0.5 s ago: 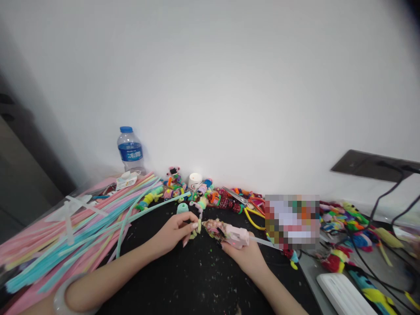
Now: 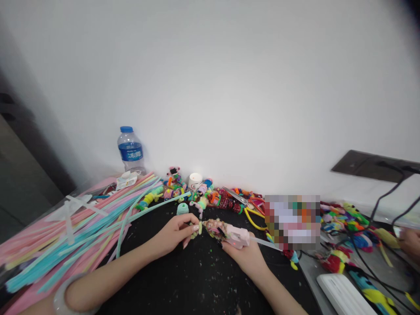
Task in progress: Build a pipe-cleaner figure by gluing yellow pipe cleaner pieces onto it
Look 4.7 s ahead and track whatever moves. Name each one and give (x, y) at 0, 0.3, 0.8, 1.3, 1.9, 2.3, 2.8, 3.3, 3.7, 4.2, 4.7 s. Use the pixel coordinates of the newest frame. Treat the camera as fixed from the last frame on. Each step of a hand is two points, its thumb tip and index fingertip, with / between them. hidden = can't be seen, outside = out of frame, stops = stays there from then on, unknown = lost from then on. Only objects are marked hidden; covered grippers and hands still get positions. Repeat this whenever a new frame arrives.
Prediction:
pink hot glue gun: (233, 233) (234, 231) (222, 233) (218, 233) (222, 232) stops
small yellow and pink pipe-cleaner figure: (199, 227) (199, 226) (191, 210) (192, 211) (192, 213) (194, 214) (196, 216) (199, 223) (204, 238) (204, 242) (205, 244)
short yellow pipe cleaner piece: (191, 237) (191, 237) (191, 237) (191, 237) (191, 237) (188, 245) (197, 264) (207, 252) (214, 243) (213, 241) (210, 241)
short yellow pipe cleaner piece: (194, 232) (194, 232) (194, 232) (194, 232) (194, 232) (195, 244) (200, 245) (200, 245) hidden hidden hidden
left hand: (201, 226)/(198, 232) (200, 225)/(197, 230) (190, 209)/(190, 213) (192, 212)/(192, 217) (193, 214)/(192, 216) (195, 215)/(195, 217) (196, 217)/(197, 220) (199, 222)/(199, 225) (204, 236)/(205, 241) (205, 239)/(206, 246) (205, 241)/(207, 249)
right hand: (223, 242)/(220, 237) (226, 237)/(226, 237) (238, 243)/(226, 227) (222, 250)/(212, 236) (210, 264)/(197, 250) (197, 278)/(187, 251) (202, 266)/(203, 269) (218, 253)/(210, 256) (218, 246)/(212, 240) (218, 244)/(213, 242) (216, 247)/(212, 241)

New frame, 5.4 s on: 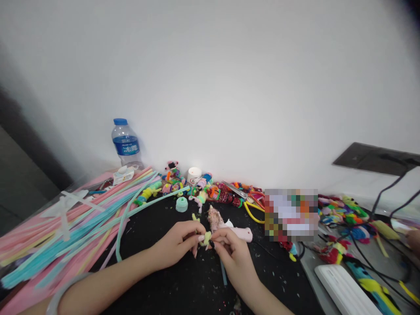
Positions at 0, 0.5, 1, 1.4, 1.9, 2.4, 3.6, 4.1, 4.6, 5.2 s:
left hand: (205, 236)/(206, 245) (204, 238)/(204, 245) (206, 239)/(205, 247) (206, 239)/(205, 247) (207, 240)/(205, 247) (206, 241)/(203, 250) (204, 244)/(201, 251) (203, 245)/(202, 253) (205, 242)/(202, 251) (206, 239)/(205, 249)
right hand: (216, 243)/(211, 241) (217, 245)/(211, 249) (216, 244)/(212, 250) (216, 246)/(212, 254) (216, 247)/(211, 252) (216, 247)/(212, 255) (215, 250)/(211, 258) (215, 250)/(211, 259) (215, 247)/(212, 255) (216, 247)/(212, 254)

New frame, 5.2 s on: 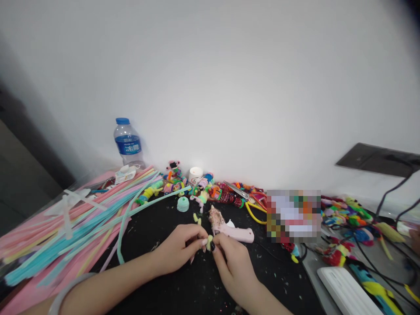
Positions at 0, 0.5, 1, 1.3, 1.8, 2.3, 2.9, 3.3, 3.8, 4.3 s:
small yellow and pink pipe-cleaner figure: (209, 242) (209, 241) (210, 240) (210, 240) (207, 240) (201, 222) (208, 244) (210, 250) (210, 249) (207, 255)
left hand: (207, 239)/(206, 249) (206, 239)/(205, 248) (206, 239)/(206, 245) (208, 240)/(211, 245) (209, 240)/(207, 245) (203, 221)/(203, 226) (207, 244)/(206, 247) (207, 248)/(208, 251) (210, 249)/(211, 253) (209, 255)/(207, 260)
right hand: (217, 248)/(213, 254) (218, 245)/(215, 253) (220, 246)/(218, 254) (218, 246)/(215, 253) (219, 245)/(211, 248) (234, 239)/(226, 222) (224, 243)/(222, 240) (218, 246)/(214, 253) (219, 244)/(216, 254) (216, 248)/(213, 258)

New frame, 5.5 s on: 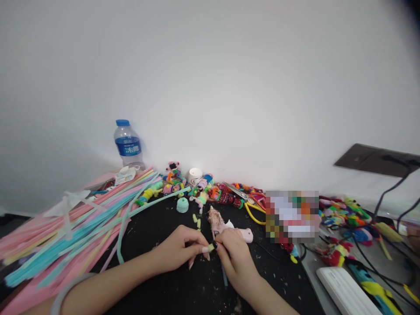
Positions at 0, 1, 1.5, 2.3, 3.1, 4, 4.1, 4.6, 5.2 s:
pink hot glue gun: (220, 227) (227, 229) (235, 232) stops
small yellow and pink pipe-cleaner figure: (209, 249) (197, 211) (200, 215) stops
left hand: (209, 247)/(209, 258) (197, 214)/(199, 220) (200, 217)/(200, 225) stops
right hand: (219, 243)/(215, 251) (230, 234)/(226, 226) (225, 236)/(225, 238) (225, 236)/(225, 235) (223, 239)/(223, 238) (225, 239)/(225, 241) (223, 240)/(226, 243) (222, 238)/(228, 242) (223, 236)/(228, 240)

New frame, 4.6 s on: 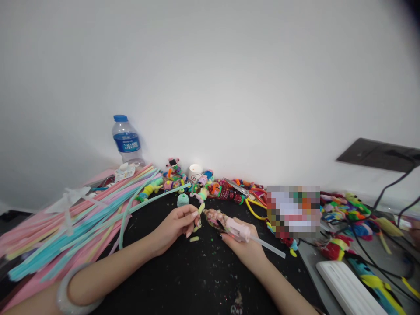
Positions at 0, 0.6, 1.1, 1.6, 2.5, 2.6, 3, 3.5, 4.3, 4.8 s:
pink hot glue gun: (234, 227) (236, 227) (235, 228) (236, 226) (221, 227) (221, 222) stops
small yellow and pink pipe-cleaner figure: (201, 209) (201, 210) (201, 210) (202, 210) (194, 203) (195, 203) (197, 204) (200, 209) (206, 223) (208, 231)
short yellow pipe cleaner piece: (194, 239) (194, 239) (194, 239) (194, 239) (194, 239) (194, 239) (194, 250) (201, 243) (214, 230) (212, 234)
left hand: (200, 213)/(199, 221) (200, 213)/(200, 222) (200, 213)/(199, 221) (200, 214)/(199, 222) (194, 206)/(194, 214) (194, 206)/(194, 215) (196, 207)/(196, 216) (199, 212)/(198, 220) (204, 225)/(200, 233) (205, 234)/(201, 239)
right hand: (222, 233)/(228, 237) (223, 232)/(228, 235) (222, 232)/(227, 236) (223, 230)/(226, 233) (233, 235)/(223, 219) (221, 239)/(212, 229) (200, 255)/(198, 255) (220, 235)/(210, 229) (223, 234)/(217, 233) (224, 237)/(213, 237)

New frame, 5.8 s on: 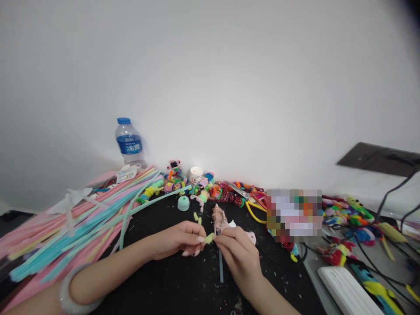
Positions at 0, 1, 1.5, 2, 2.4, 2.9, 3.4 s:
short yellow pipe cleaner piece: (211, 239) (209, 242) (207, 247) (210, 245) (214, 238) stops
left hand: (205, 240)/(202, 246) (206, 243)/(202, 250) (202, 246)/(198, 250) (207, 242)/(202, 249) (209, 243)/(210, 234) (206, 237)/(208, 234) (206, 235)/(208, 239)
right hand: (221, 243)/(212, 241) (218, 246)/(210, 245) (217, 253)/(209, 234) (214, 247)/(210, 246) (218, 239)/(215, 239) stops

